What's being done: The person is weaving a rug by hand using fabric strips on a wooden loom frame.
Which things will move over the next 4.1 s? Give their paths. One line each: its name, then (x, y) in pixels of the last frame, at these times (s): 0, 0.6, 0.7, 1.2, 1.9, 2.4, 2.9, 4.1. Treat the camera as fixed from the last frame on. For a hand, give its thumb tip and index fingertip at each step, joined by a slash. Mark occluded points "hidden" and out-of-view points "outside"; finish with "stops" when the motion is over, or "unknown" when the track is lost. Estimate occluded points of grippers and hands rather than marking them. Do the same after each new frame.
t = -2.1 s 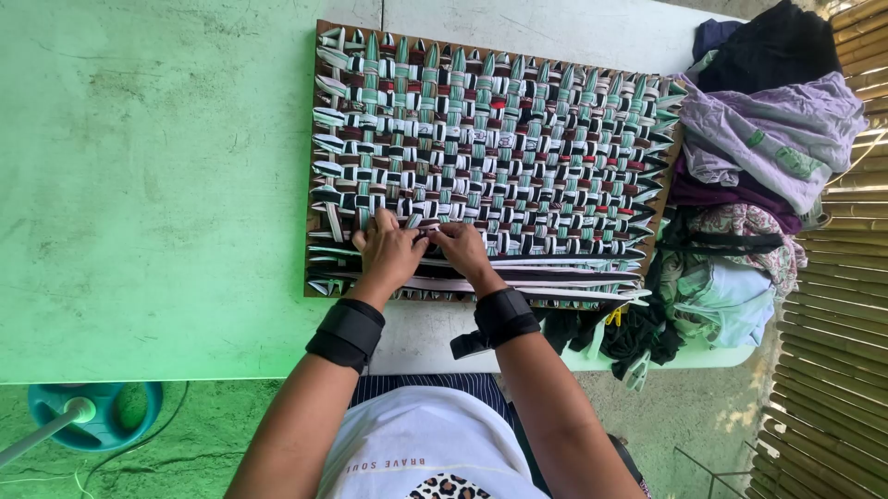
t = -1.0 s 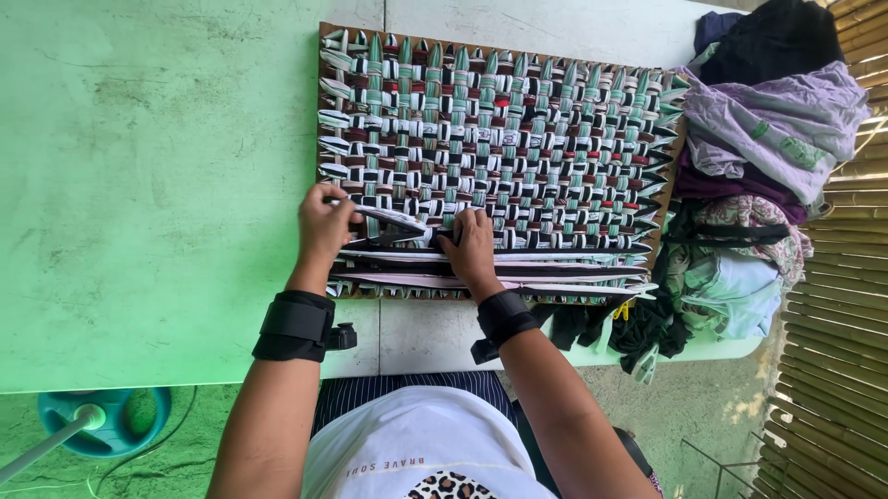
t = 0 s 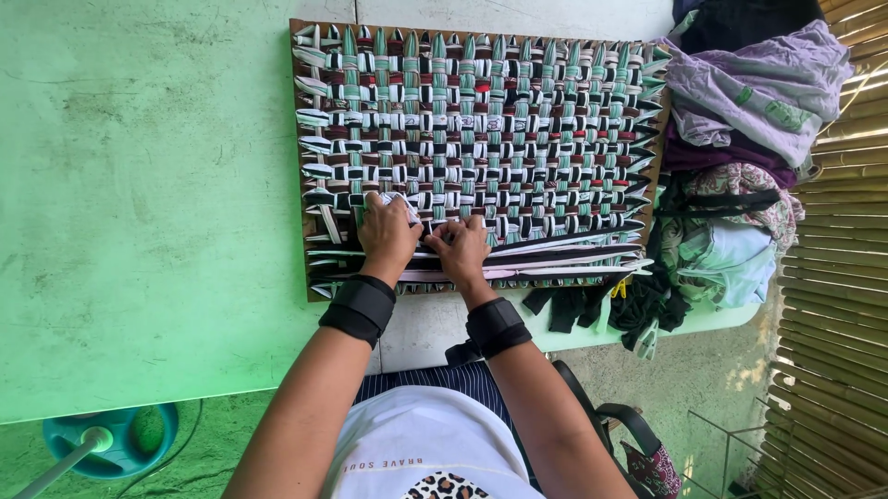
black and white fabric strip bundle: (405, 211) (408, 211) (407, 211) (396, 218) (367, 225) (378, 215) (419, 188) (407, 228)
left hand: (422, 226)/(401, 215) (423, 237)/(401, 224) (425, 239)/(401, 226) (370, 196)/(367, 194) (302, 220)/(298, 231) (354, 209)/(347, 214) (398, 235)/(396, 237) (407, 239)/(397, 234)
right hand: (426, 239)/(439, 239) (445, 233)/(447, 221) (446, 229)/(446, 219) (453, 239)/(466, 219) (450, 238)/(467, 223) (412, 208)/(402, 196) (434, 197)/(428, 204) (414, 220)/(418, 226)

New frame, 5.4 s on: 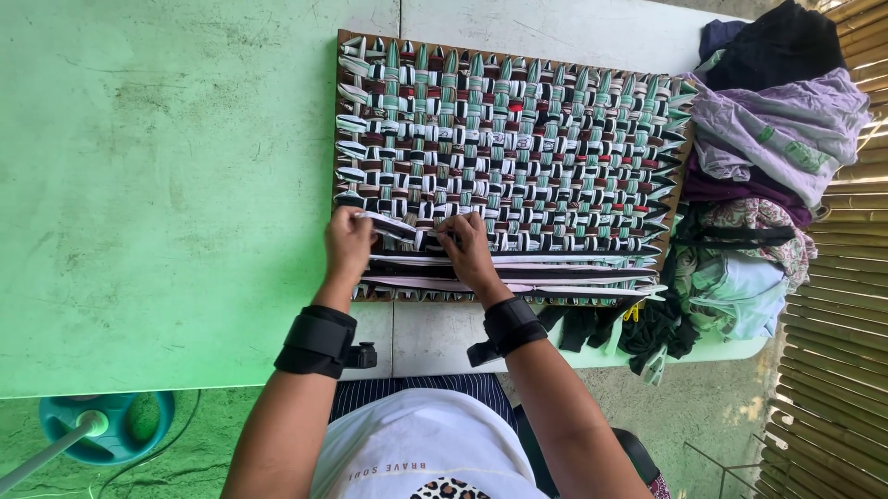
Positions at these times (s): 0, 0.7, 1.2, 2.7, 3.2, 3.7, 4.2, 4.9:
black and white fabric strip bundle: (390, 227) (395, 226) (387, 227) (365, 227) (383, 218) (407, 209) (408, 214) (393, 235)
left hand: (371, 218)/(370, 217) (377, 223)/(378, 209) (373, 219)/(368, 220) (317, 215)/(308, 226) (369, 214)/(359, 217) (379, 240)/(383, 239) (380, 233)/(375, 241) (394, 245)/(383, 239)
right hand: (439, 237)/(442, 230) (423, 241)/(434, 235) (421, 249)/(422, 240) (440, 245)/(453, 228) (411, 210)/(399, 205) (413, 207)/(414, 219) (419, 216)/(416, 209) (406, 233)/(407, 237)

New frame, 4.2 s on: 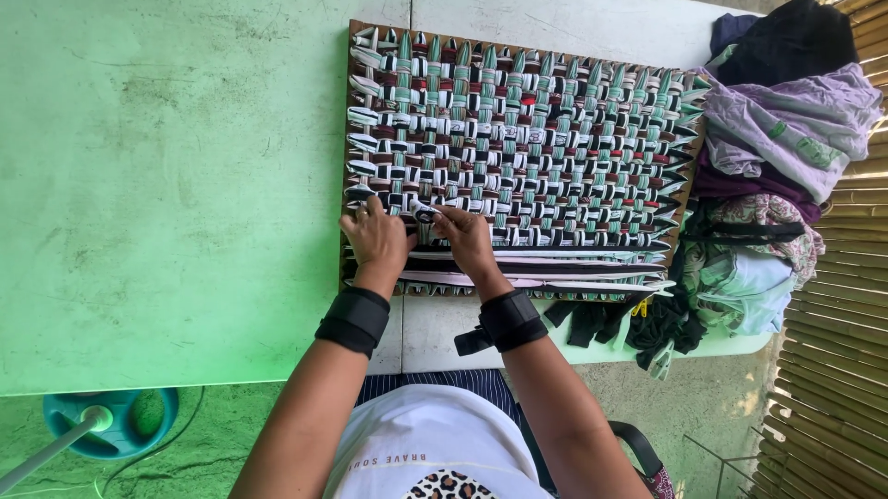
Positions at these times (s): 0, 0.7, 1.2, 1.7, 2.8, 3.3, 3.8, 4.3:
black and white fabric strip bundle: (425, 213) (408, 234) (408, 226) (400, 232) (386, 222) (386, 224) (383, 227) (371, 219)
left hand: (396, 232)/(391, 239) (410, 245)/(400, 238) (405, 239)/(391, 246) (400, 233)/(392, 234) (383, 223)/(375, 220) (374, 221)/(367, 213) (364, 224)/(356, 220) (342, 215)/(338, 216)
right hand: (436, 215)/(432, 208) (421, 232)/(422, 236) (415, 224)/(420, 225) (416, 234)/(420, 226) (416, 246)/(414, 236) (421, 235)/(428, 242) (426, 243)/(443, 226) (409, 221)/(412, 216)

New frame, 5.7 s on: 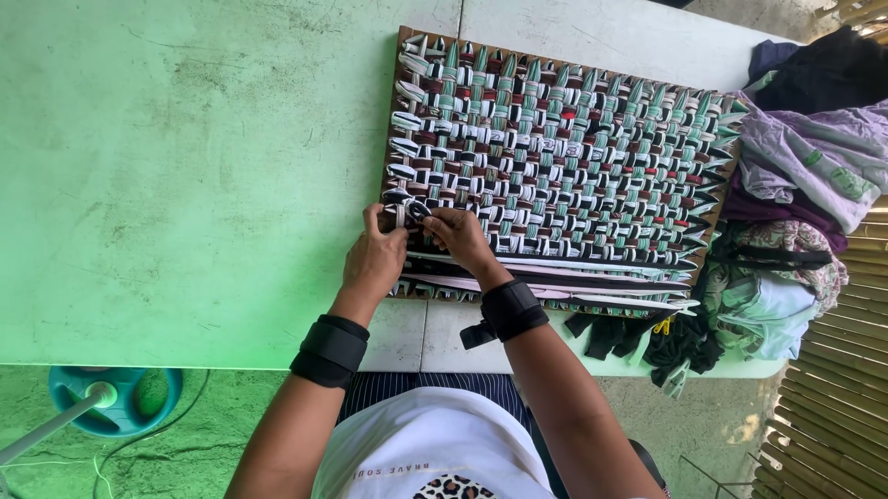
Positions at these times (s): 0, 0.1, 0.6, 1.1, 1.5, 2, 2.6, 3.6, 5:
black and white fabric strip bundle: (409, 208) (412, 209) (411, 221) (407, 234) (406, 231) (404, 228) (395, 236) (402, 234) (374, 223)
left hand: (403, 244)/(402, 237) (401, 240)/(396, 239) (398, 232)/(396, 245) (406, 244)/(397, 237) (400, 251)/(399, 243) (402, 236)/(394, 239) (387, 236)/(381, 238) (405, 237)/(390, 235) (373, 231)/(366, 223)
right hand: (426, 219)/(421, 221) (429, 218)/(423, 220) (419, 229)/(419, 223) (424, 235)/(423, 237) (408, 232)/(419, 231) (413, 236)/(415, 228) (420, 241)/(427, 232) (415, 245)/(425, 244) (384, 222)/(386, 218)

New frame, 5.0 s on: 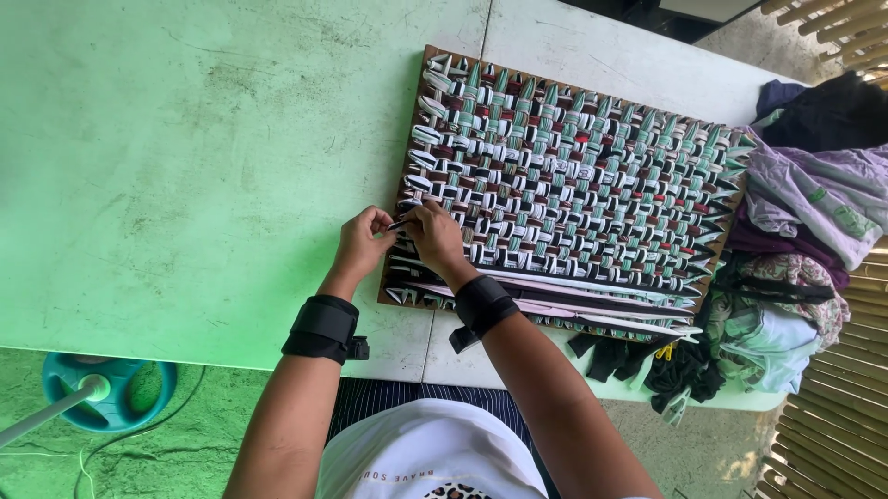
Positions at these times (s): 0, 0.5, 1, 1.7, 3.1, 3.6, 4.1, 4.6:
black and white fabric strip bundle: (397, 225) (397, 226) (397, 222) (400, 234) (425, 230) stops
left hand: (395, 233)/(389, 224) (392, 228)/(387, 220) (392, 226)/(388, 217) (393, 233)/(391, 230) (415, 240)/(409, 223) (416, 243)/(406, 218) (409, 235)/(403, 213) (434, 248)/(398, 206)
right hand: (407, 224)/(409, 221) (404, 227)/(408, 221) (405, 223)/(408, 217) (412, 236)/(411, 229) (435, 218)/(445, 213) (430, 232)/(440, 203) (449, 255)/(459, 213) (448, 239)/(460, 214)

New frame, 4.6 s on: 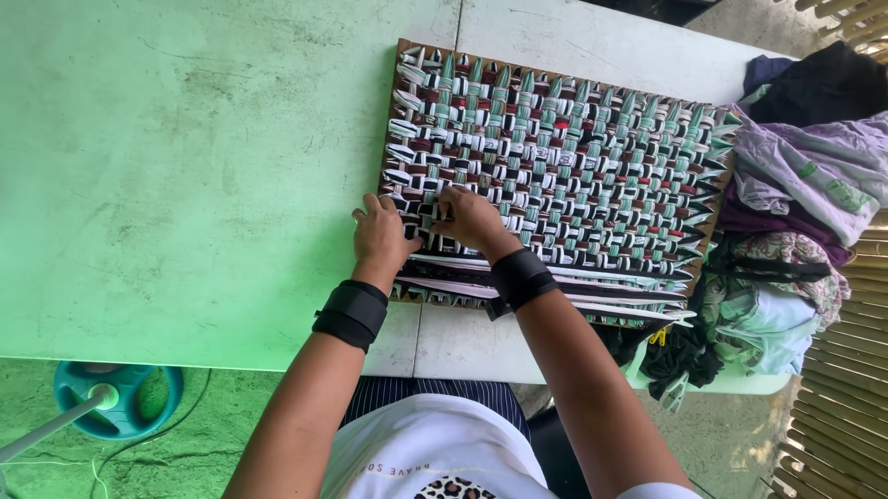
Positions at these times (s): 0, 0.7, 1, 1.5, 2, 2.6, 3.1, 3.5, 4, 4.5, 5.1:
left hand: (419, 242)/(380, 202) (421, 255)/(388, 213) (437, 253)/(420, 237) (438, 246)/(426, 242) (456, 260)/(451, 245) (465, 274)/(461, 271) (466, 271)/(464, 265) (448, 238)/(456, 228) (450, 228)/(456, 209) (477, 248)/(463, 201) (476, 251)/(465, 197)
right hand: (432, 232)/(443, 207) (444, 235)/(455, 196) (459, 242)/(466, 211) (452, 247)/(462, 207) (472, 228)/(479, 200) (465, 234)/(475, 189) (476, 250)/(480, 203) (498, 231)/(503, 210) (499, 240)/(507, 199) (500, 227)/(506, 197) (507, 248)/(512, 201)

